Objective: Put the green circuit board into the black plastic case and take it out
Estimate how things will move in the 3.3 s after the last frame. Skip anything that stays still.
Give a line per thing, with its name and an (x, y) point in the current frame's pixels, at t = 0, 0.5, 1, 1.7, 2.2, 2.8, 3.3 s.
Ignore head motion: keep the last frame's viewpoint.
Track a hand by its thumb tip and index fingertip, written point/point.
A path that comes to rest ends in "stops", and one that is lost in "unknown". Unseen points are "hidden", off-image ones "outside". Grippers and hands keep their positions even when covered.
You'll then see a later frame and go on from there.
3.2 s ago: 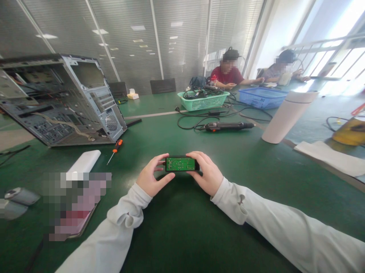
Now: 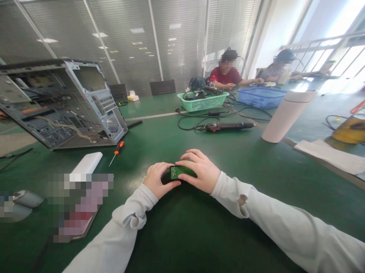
black plastic case: (176, 177) (172, 176) (173, 174) (170, 165) stops
green circuit board: (181, 173) (180, 172) (185, 168) (198, 169) (188, 174) (188, 175) (196, 171)
left hand: (179, 183)/(175, 169) (181, 182)/(176, 169) (181, 182)/(177, 168) (170, 171)/(165, 164) stops
right hand: (179, 175)/(176, 164) (181, 170)/(179, 164) (186, 166)/(183, 160) (197, 154)/(188, 162) (180, 165)/(186, 163) (182, 163)/(179, 167) (193, 167)/(180, 169)

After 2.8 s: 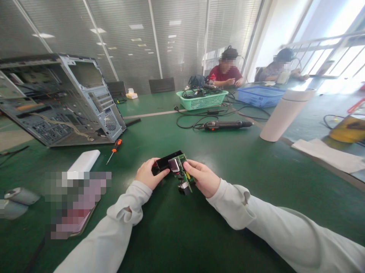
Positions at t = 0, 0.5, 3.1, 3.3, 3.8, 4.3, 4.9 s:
black plastic case: (167, 162) (167, 163) (171, 163) (174, 163) (176, 161) (179, 160) (178, 164)
green circuit board: (184, 173) (193, 169) hidden (343, 186) stops
left hand: (168, 170)/(163, 163) (168, 170)/(163, 163) (168, 172)/(164, 161) (168, 170)/(166, 159) (167, 166)/(162, 152) (162, 166)/(164, 156) (159, 160)/(160, 163)
right hand: (180, 161)/(177, 165) (190, 166)/(177, 167) unknown

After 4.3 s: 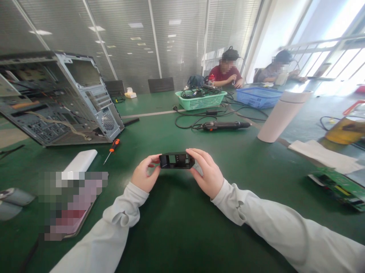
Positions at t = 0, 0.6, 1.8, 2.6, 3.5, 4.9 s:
black plastic case: (176, 161) (176, 165) (179, 168) (184, 169) hidden (310, 192)
left hand: (159, 166)/(162, 156) (157, 161)/(158, 163) (161, 162)/(158, 169) (166, 169)/(169, 165) (159, 167)/(163, 158) (159, 167)/(163, 158)
right hand: (192, 166)/(186, 151) (188, 155)/(187, 167) (191, 159)/(184, 167) (188, 176)/(187, 164) unknown

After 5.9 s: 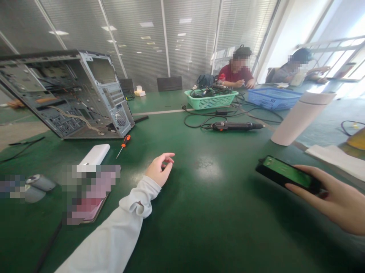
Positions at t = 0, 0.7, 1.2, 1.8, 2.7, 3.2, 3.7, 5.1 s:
black plastic case: (287, 178) (186, 167) (188, 162) (190, 162) (188, 164) (186, 161) (188, 162) (186, 169)
green circuit board: (287, 171) (186, 166) (190, 161) (192, 154) hidden hidden hidden (191, 165)
left hand: (170, 163)/(174, 156) (169, 161)/(176, 158) (179, 166)/(179, 157) (183, 174)/(177, 149) (175, 160)/(177, 170) (172, 155)/(173, 171) unknown
right hand: (276, 182)/(279, 166) (193, 170)/(188, 156) (196, 166)/(200, 153) (199, 162)/(199, 154) (197, 155)/(200, 171) (195, 157)/(193, 168) (193, 162)/(195, 162) (192, 171)/(188, 159)

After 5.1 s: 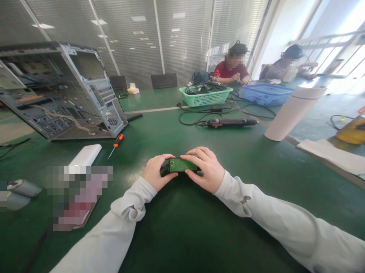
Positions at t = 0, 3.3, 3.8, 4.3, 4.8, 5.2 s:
black plastic case: (180, 168) (173, 159) (172, 159) (174, 159) (182, 164) (183, 163)
green circuit board: (182, 165) (256, 167) (274, 170) (300, 175) (344, 183) (344, 183)
left hand: (177, 174)/(175, 159) (170, 168)/(163, 159) (170, 168)/(163, 159) (170, 168)/(166, 158) (174, 171)/(173, 156) (171, 166)/(168, 156)
right hand: (186, 170)/(181, 158) (247, 156)/(251, 152) unknown

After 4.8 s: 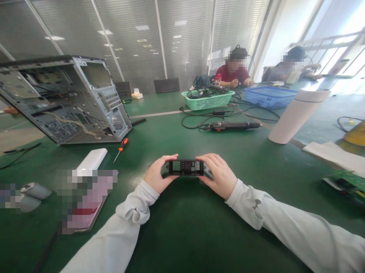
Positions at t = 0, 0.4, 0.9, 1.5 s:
left hand: (178, 174)/(176, 160) (175, 169)/(172, 159) (177, 171)/(171, 168) (172, 163)/(171, 175)
right hand: (198, 173)/(197, 159) (204, 172)/(199, 161) (203, 169)/(203, 151) (201, 163)/(194, 186)

